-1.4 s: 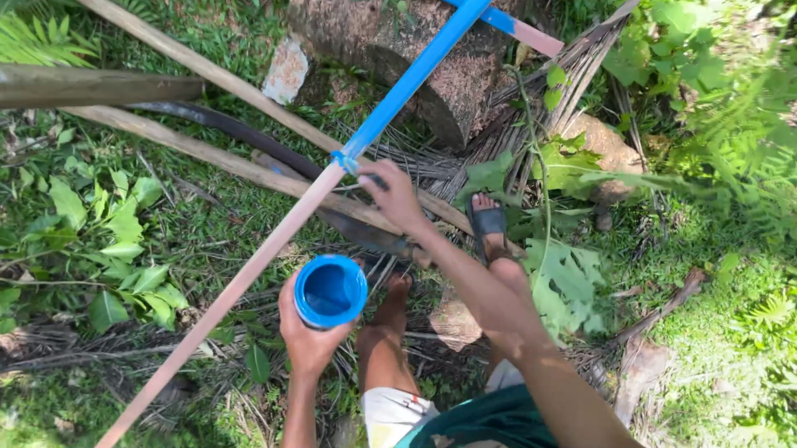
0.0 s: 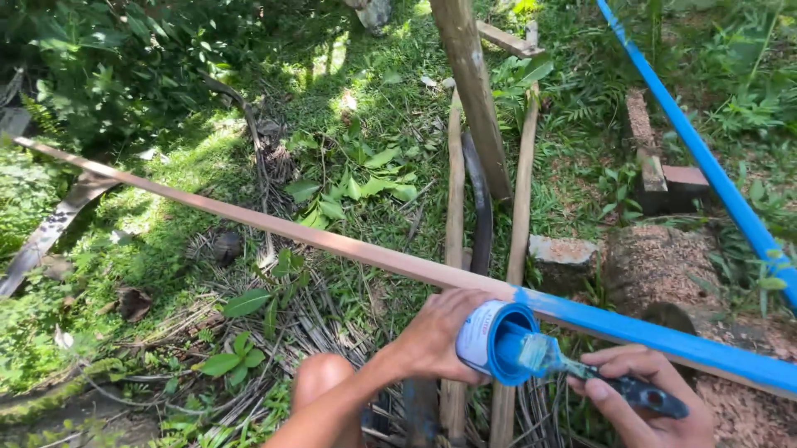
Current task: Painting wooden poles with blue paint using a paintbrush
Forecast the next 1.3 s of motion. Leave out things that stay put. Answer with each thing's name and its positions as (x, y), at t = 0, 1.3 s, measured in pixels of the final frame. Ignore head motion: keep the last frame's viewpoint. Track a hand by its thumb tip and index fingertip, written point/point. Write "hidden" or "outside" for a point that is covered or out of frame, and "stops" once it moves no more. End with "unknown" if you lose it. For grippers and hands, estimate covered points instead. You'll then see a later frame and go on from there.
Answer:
open can of blue paint: (498, 341) (531, 374)
paintbrush with dark handle: (585, 372) (587, 406)
left hand: (481, 383)/(495, 298) (522, 404)/(527, 330)
right hand: (594, 378)/(601, 380) (580, 439)/(606, 420)

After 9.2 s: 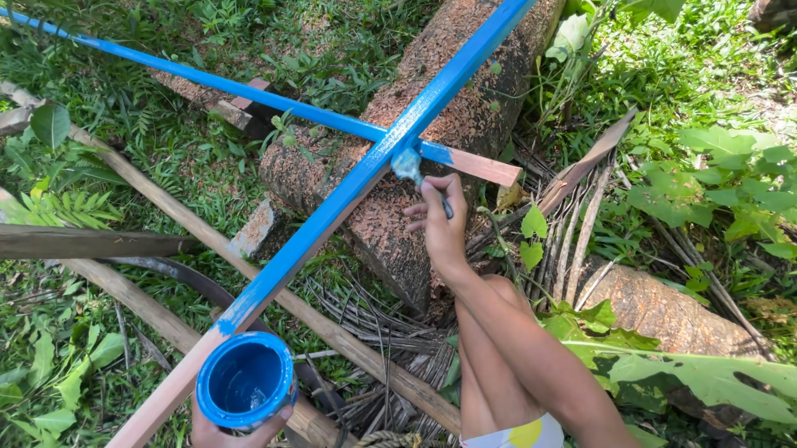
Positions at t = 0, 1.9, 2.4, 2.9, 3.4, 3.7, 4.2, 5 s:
open can of blue paint: hidden hidden (249, 375) (244, 382) stops
paintbrush with dark handle: (420, 180) (458, 146) (391, 218) (441, 170) (347, 273) (355, 258) (388, 230) (391, 229)
right hand: (425, 185)/(426, 186) (460, 167)/(462, 166) (412, 207)/(408, 214) (454, 185)/(453, 184) (363, 273)/(359, 276) (372, 259)/(370, 264) (405, 236)/(410, 240) (406, 248)/(406, 238)

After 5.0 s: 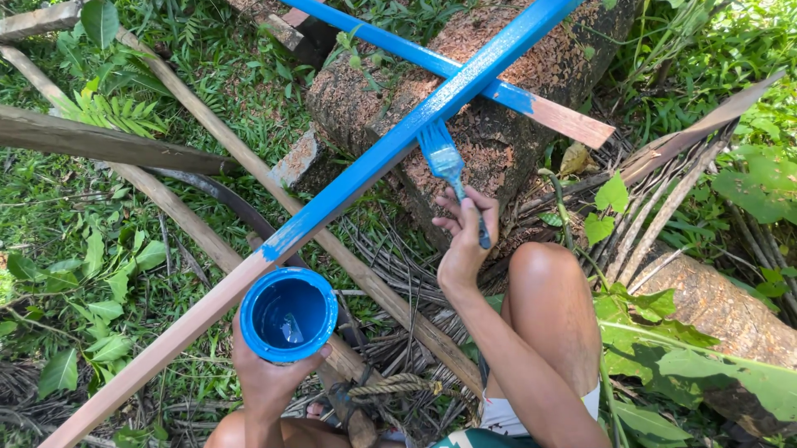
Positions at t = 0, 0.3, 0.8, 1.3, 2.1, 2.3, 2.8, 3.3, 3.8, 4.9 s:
open can of blue paint: (288, 316) (288, 316) (289, 315) (299, 300) (312, 315) (300, 303) (303, 296) stops
paintbrush with dark handle: (453, 179) (424, 195) (439, 185) (414, 272) (366, 306) (379, 274) (373, 255) (477, 171) (448, 188) (443, 189)
left hand: (324, 343)/(258, 293) (325, 342)/(259, 290) (325, 341)/(258, 292) (326, 329)/(256, 277) (333, 335)/(272, 291) (328, 335)/(259, 284) (336, 328)/(269, 277) (333, 321)/(266, 269) (332, 323)/(264, 272) (331, 324)/(262, 274)
right hand: (467, 202)/(468, 191) (435, 216)/(435, 207) (456, 197)/(450, 193) (442, 270)/(444, 270) (372, 302)/(366, 305) (398, 263)/(392, 266) (409, 243)/(401, 245) (487, 190)/(490, 186) (468, 199)/(465, 196) (458, 201)/(455, 198)

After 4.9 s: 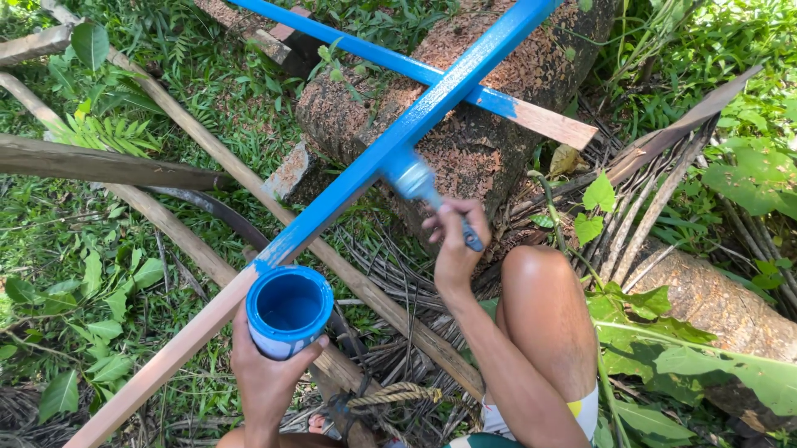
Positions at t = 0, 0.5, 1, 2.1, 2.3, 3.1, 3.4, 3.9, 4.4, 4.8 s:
open can of blue paint: (289, 311) (291, 310) (287, 310) (266, 321) (264, 324) (179, 381) (196, 374) (200, 371) (251, 363) (254, 352)
paintbrush with dark handle: (431, 197) (423, 205) (411, 210) (421, 199) (392, 221) (332, 274) (333, 264) (248, 374) (274, 359) (287, 334)
left hand: (323, 337)/(252, 290) (324, 337)/(254, 287) (321, 337)/(251, 288) (302, 348)/(226, 305) (298, 351)/(222, 309) (236, 404)/(131, 373) (248, 396)/(151, 368) (236, 395)/(150, 363) (273, 383)/(208, 352) (276, 372)/(208, 338)
right hand: (446, 208)/(443, 205) (438, 213)/(435, 213) (426, 211)/(422, 213) (428, 217)/(426, 211) (396, 238)/(394, 234) (353, 274)/(348, 276) (350, 274)/(347, 265) (252, 368)/(259, 364) (268, 360)/(288, 359) (285, 327)/(294, 335)

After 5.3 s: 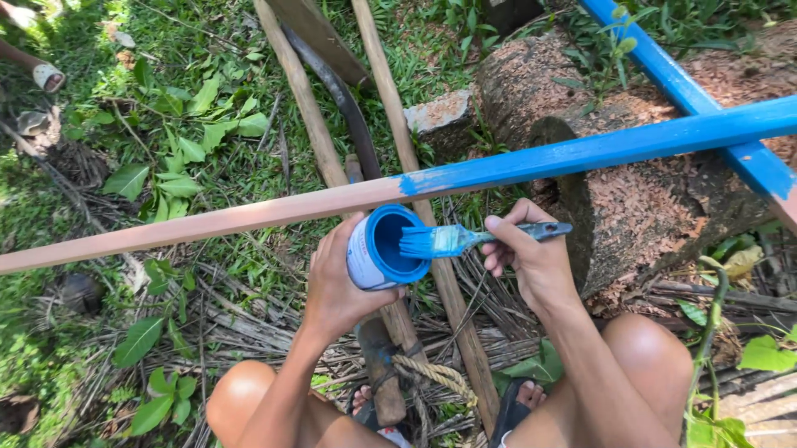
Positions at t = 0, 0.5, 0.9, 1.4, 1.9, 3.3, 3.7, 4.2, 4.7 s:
open can of blue paint: (389, 248) (386, 240) (379, 238) (377, 232) (378, 230) (205, 269) (244, 287) (267, 272) (274, 259)
paintbrush with dark handle: (479, 238) (498, 239) (577, 239) (523, 233) (618, 236) (547, 246) (370, 259) (427, 243) (479, 241)
left hand: (401, 292)/(361, 214) (407, 279)/(362, 211) (405, 275)/(357, 209) (405, 271)/(356, 205) (405, 268)/(357, 197) (246, 301)/(171, 248) (269, 324)/(215, 260) (286, 310)/(240, 242) (297, 297)/(249, 233)
right hand: (488, 219)/(499, 229) (510, 230)/(507, 230) (580, 263)/(585, 248) (527, 254)/(527, 239) (609, 256)/(613, 243) (537, 264)/(541, 251) (385, 267)/(379, 258) (425, 256)/(426, 245) (479, 256)/(481, 244)

